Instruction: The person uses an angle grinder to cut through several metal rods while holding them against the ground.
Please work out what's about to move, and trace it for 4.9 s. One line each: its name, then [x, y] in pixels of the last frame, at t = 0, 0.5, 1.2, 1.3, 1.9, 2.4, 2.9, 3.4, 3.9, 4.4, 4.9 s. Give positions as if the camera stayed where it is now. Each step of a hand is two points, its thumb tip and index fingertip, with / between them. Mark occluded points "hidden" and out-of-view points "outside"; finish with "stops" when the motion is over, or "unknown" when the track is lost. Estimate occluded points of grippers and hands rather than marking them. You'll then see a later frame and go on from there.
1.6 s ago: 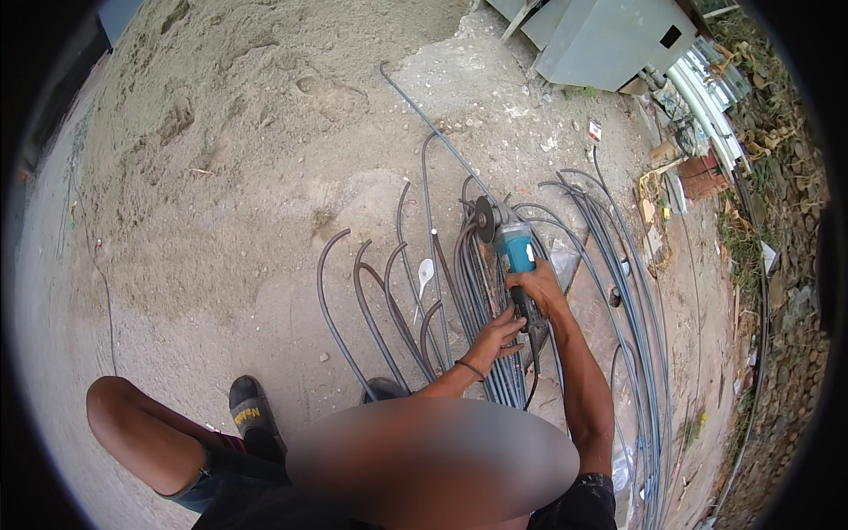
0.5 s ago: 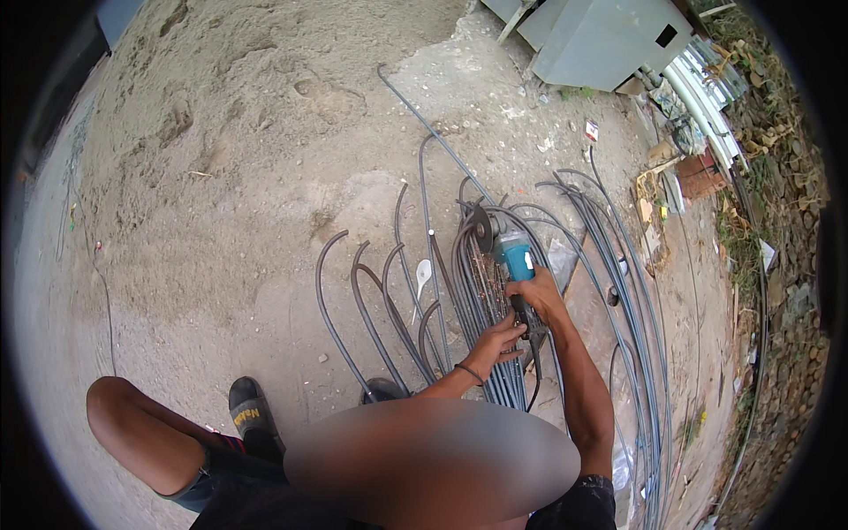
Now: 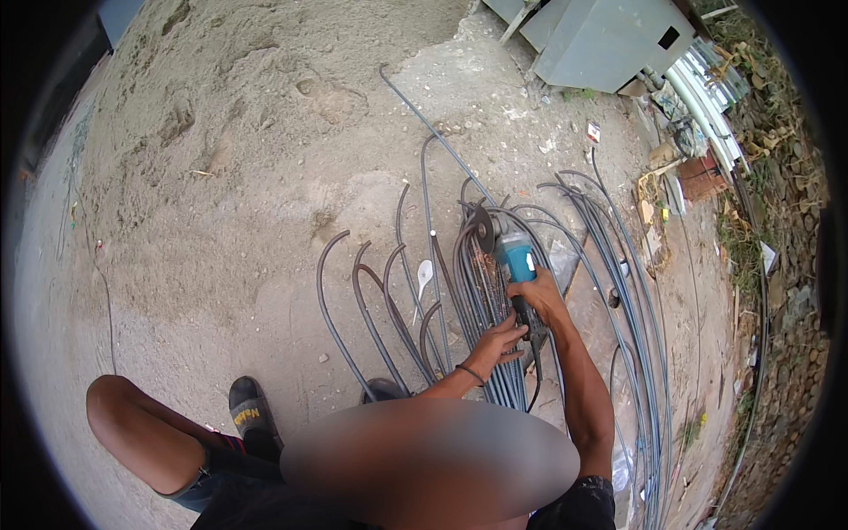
teal angle grinder: [517, 257] [515, 254] [512, 240] stops
left hand: [524, 325]/[515, 311] [523, 322]/[512, 309] [518, 309]/[508, 295] [518, 310]/[509, 297] stops
right hand: [513, 291]/[520, 280] [511, 287]/[518, 276] [508, 273]/[514, 263] [507, 274]/[514, 262] [508, 277]/[515, 266] stops

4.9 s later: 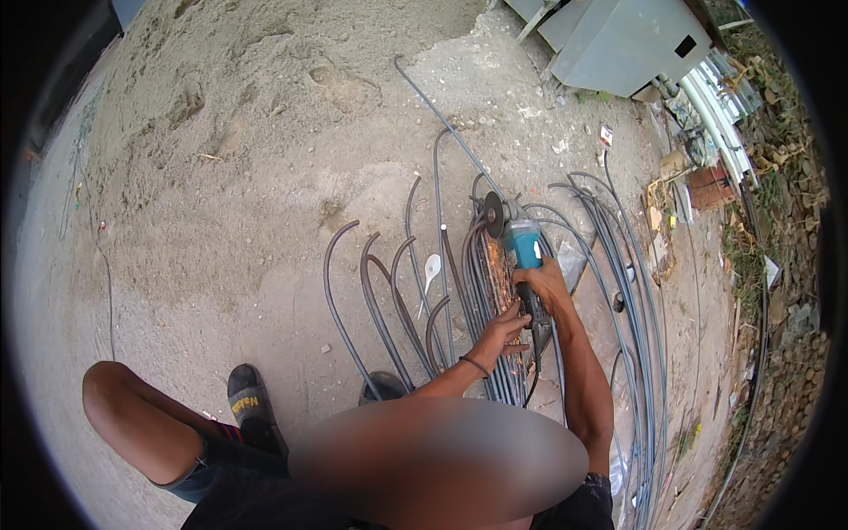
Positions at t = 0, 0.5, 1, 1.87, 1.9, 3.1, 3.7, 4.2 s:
teal angle grinder: [523, 245] [522, 245] [523, 247] [522, 248] [522, 249] [564, 280] [557, 294] [570, 295]
left hand: [528, 315]/[517, 297] [527, 315]/[516, 299] [528, 317]/[515, 301] [526, 317]/[516, 303] [526, 317]/[516, 303] [482, 363]/[479, 359] [470, 374]/[466, 359] [527, 336]/[519, 310]
right hand: [516, 278]/[522, 268] [516, 278]/[521, 269] [517, 279]/[521, 270] [516, 279]/[521, 272] [516, 280]/[521, 272] [551, 309]/[556, 300] [544, 321]/[549, 311] [557, 325]/[561, 312]

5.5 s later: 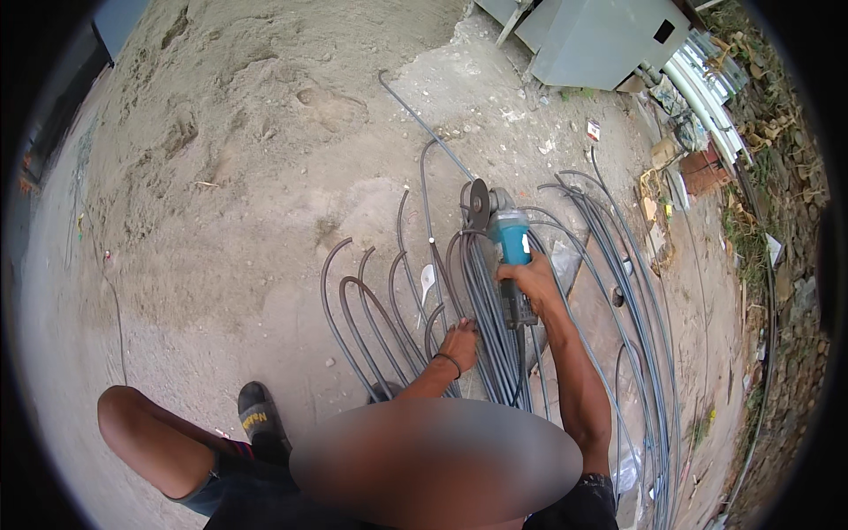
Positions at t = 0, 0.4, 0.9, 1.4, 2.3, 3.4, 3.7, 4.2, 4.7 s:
teal angle grinder: [510, 241] [566, 252] [616, 284] [615, 299] [630, 319] [542, 232] [526, 229] stops
bent steel rebar rod: [462, 334] [464, 337] [480, 346] [471, 343] [473, 348] [467, 326] stops
left hand: [470, 355]/[473, 335] [529, 331]/[533, 317] [485, 383]/[482, 370] [512, 364]/[506, 353] [472, 390]/[473, 375] [543, 282]/[540, 274] [538, 278]/[534, 267] [533, 275]/[526, 265] [532, 274]/[524, 264]
right hand: [501, 274]/[508, 265] [555, 286]/[562, 275] [603, 316]/[608, 303] [602, 325]/[606, 312] [609, 348]/[614, 335] [537, 261]/[541, 254] [527, 257]/[534, 247] [521, 254]/[530, 244] [521, 252]/[531, 243]

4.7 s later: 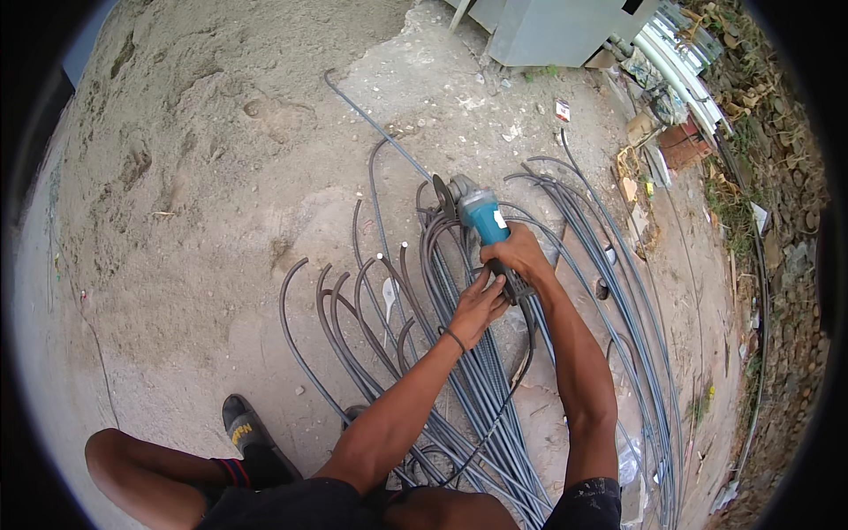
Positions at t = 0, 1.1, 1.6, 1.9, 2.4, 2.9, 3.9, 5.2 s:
right hand: [487, 255]/[498, 242] [490, 264]/[500, 251] [490, 263]/[499, 256] stops

